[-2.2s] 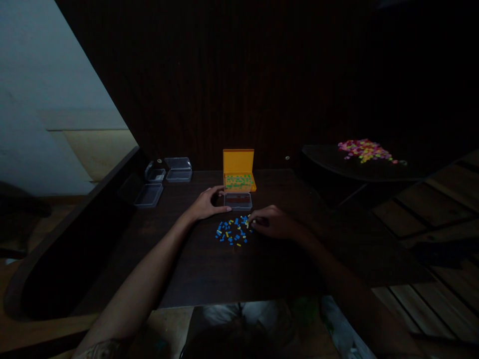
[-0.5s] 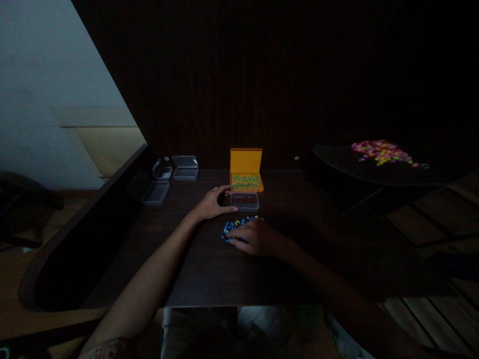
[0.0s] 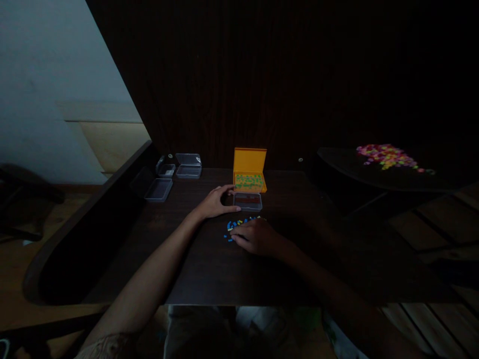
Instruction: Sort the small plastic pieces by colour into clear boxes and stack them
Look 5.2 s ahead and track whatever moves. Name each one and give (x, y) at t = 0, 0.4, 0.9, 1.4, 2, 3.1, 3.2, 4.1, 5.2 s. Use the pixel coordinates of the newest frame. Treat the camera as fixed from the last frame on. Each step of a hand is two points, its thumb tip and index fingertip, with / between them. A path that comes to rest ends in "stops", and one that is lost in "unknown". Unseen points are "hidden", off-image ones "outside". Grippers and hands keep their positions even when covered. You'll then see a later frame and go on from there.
small dark plastic piece: hidden hidden hidden (227, 234) (257, 204) (264, 198) (263, 197) (259, 198) (252, 204)
right hand: (234, 238)/(233, 240) (231, 240)/(229, 240) (226, 240)/(226, 237) (228, 238)/(227, 237) (258, 204)/(257, 205) (266, 199)/(268, 198) (264, 199)/(267, 198) (259, 198)/(258, 199) (252, 206)/(248, 209)

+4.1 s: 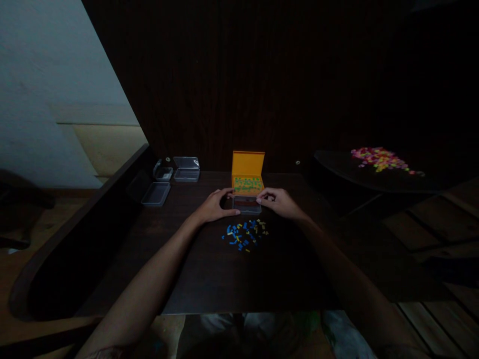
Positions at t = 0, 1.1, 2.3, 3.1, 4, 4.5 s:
right hand: (258, 201)/(257, 202) (251, 209)/(247, 212) (263, 213)/(252, 212) (267, 209)/(255, 205) (273, 209)/(263, 208) (269, 230)/(264, 228)

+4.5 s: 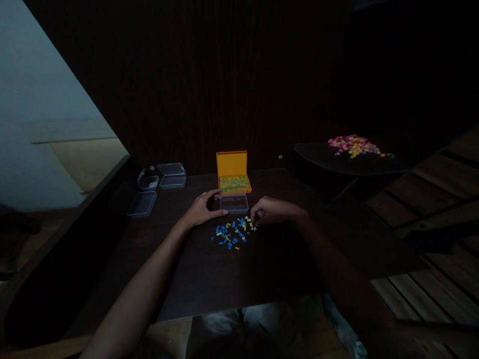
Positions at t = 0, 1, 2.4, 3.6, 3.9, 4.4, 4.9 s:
right hand: (258, 225)/(253, 225) (242, 206)/(237, 208) (252, 204)/(245, 209) (250, 205)/(244, 207) (252, 205)/(245, 206) (276, 261)/(248, 268) unknown

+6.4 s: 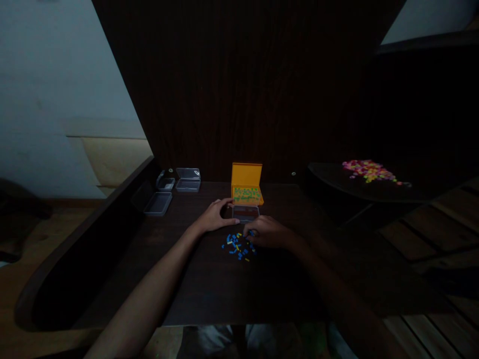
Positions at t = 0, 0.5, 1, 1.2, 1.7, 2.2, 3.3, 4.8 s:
small dark plastic piece: hidden hidden (244, 237) (245, 237) (245, 236) (248, 231) (252, 209) hidden
right hand: (251, 239)/(245, 239) (249, 239)/(246, 238) (247, 241)/(245, 238) (247, 242)/(245, 239) (247, 241)/(246, 239) (252, 233)/(250, 235) (253, 209)/(254, 211) (245, 233)/(241, 234)

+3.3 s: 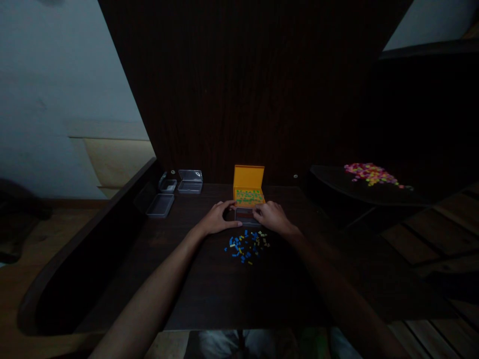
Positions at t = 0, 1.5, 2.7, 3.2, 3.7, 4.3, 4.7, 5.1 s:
small dark plastic piece: hidden (243, 233) (246, 210) (246, 210) hidden hidden hidden hidden
right hand: (255, 212)/(256, 214) (248, 236)/(243, 236) (248, 212)/(247, 215) (246, 212)/(245, 215) (251, 214)/(243, 213) (256, 214)/(248, 212) (261, 220)/(254, 221) (263, 245)/(259, 244)

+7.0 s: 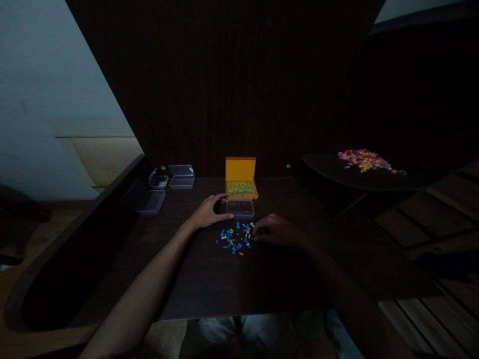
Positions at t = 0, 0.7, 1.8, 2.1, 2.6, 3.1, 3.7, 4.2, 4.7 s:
small dark plastic piece: hidden hidden (251, 233) (253, 221) (236, 202) (234, 202) hidden hidden hidden
right hand: (255, 239)/(254, 239) (260, 240)/(256, 239) (254, 237)/(252, 235) (253, 223)/(253, 225) (236, 202)/(236, 205) (235, 204)/(235, 205) (243, 207)/(234, 204) (248, 223)/(242, 223) (237, 248)/(235, 247)

